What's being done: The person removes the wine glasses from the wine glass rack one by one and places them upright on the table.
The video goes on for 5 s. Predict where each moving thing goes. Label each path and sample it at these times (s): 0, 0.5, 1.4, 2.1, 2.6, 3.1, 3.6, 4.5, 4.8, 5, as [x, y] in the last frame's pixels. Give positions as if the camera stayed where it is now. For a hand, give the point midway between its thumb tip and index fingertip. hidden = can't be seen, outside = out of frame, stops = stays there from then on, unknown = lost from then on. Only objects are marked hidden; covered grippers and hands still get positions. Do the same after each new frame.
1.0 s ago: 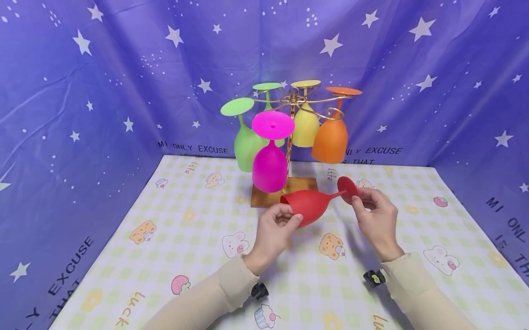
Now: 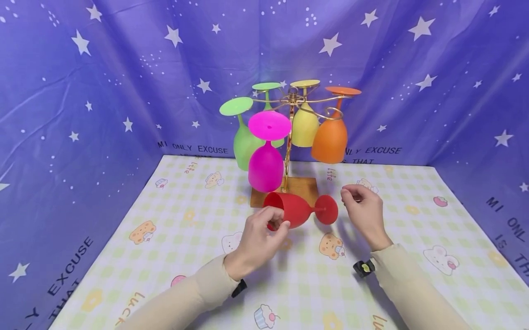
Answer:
red plastic wine glass: [295, 209] [283, 215] [260, 210] [242, 201] [228, 188] [211, 175] [190, 160] [176, 151] stops
left hand: [293, 224] [282, 225] [263, 221] [243, 209] [230, 193] [213, 177] [197, 160] [177, 144] [176, 147] [176, 149]
right hand: [352, 190] [340, 190] [325, 194] stops

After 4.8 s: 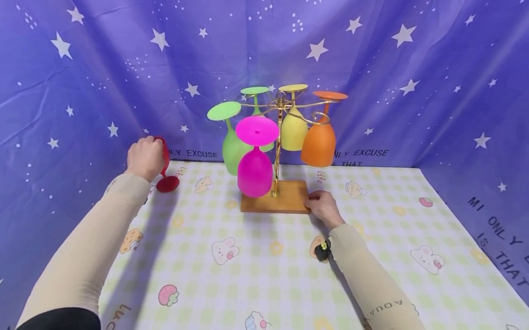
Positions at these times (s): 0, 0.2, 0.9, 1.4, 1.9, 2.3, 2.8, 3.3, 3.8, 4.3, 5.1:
left hand: [163, 152] [163, 154] [166, 153] [178, 155] [206, 166] [213, 177] [226, 187] [239, 193] [247, 199] stops

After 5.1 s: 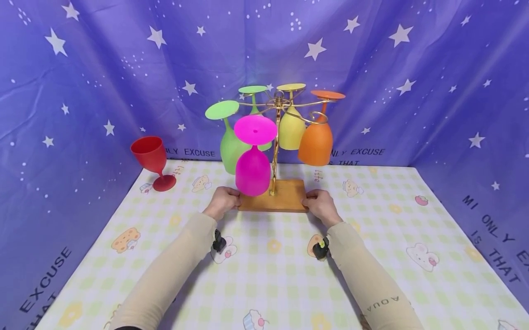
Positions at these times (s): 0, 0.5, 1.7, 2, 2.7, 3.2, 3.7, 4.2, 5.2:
right hand: [312, 199] [312, 199] [360, 113] [358, 97] [345, 85] [337, 97] [337, 100] [343, 98] [347, 93]

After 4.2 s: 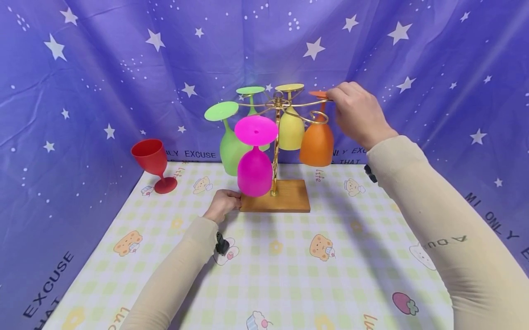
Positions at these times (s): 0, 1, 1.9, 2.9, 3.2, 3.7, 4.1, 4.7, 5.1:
orange plastic wine glass: [317, 141] [324, 142] [323, 143] [317, 135] [314, 135] [319, 134] [328, 135] [337, 146] [338, 155]
right hand: [342, 97] [346, 92] [344, 91] [327, 86] [327, 85] [336, 84] [350, 85] [364, 99] [365, 111]

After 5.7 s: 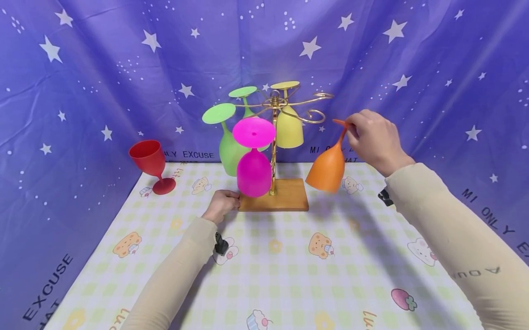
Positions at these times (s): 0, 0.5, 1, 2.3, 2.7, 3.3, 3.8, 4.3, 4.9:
orange plastic wine glass: [329, 167] [323, 180] [319, 188] [299, 203] [295, 205] [288, 206] [283, 208] [279, 208] [274, 211]
left hand: [246, 202] [246, 202] [246, 202] [247, 205] [255, 211] [276, 224] [282, 227] [277, 224] [272, 226]
right hand: [356, 125] [351, 140] [350, 150] [341, 175] [338, 178] [334, 185] [329, 191] [322, 196] [319, 203]

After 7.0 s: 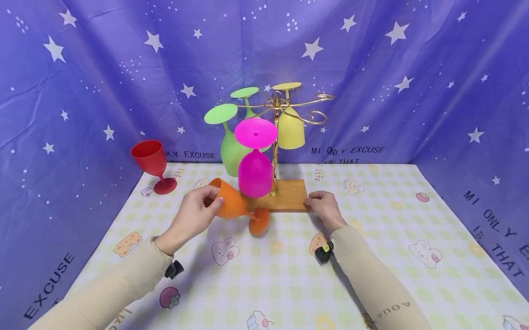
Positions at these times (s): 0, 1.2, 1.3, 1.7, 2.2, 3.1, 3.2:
orange plastic wine glass: [231, 202] [197, 172] [195, 169] [189, 161] stops
left hand: [229, 200] [197, 164] [195, 160] [190, 154] stops

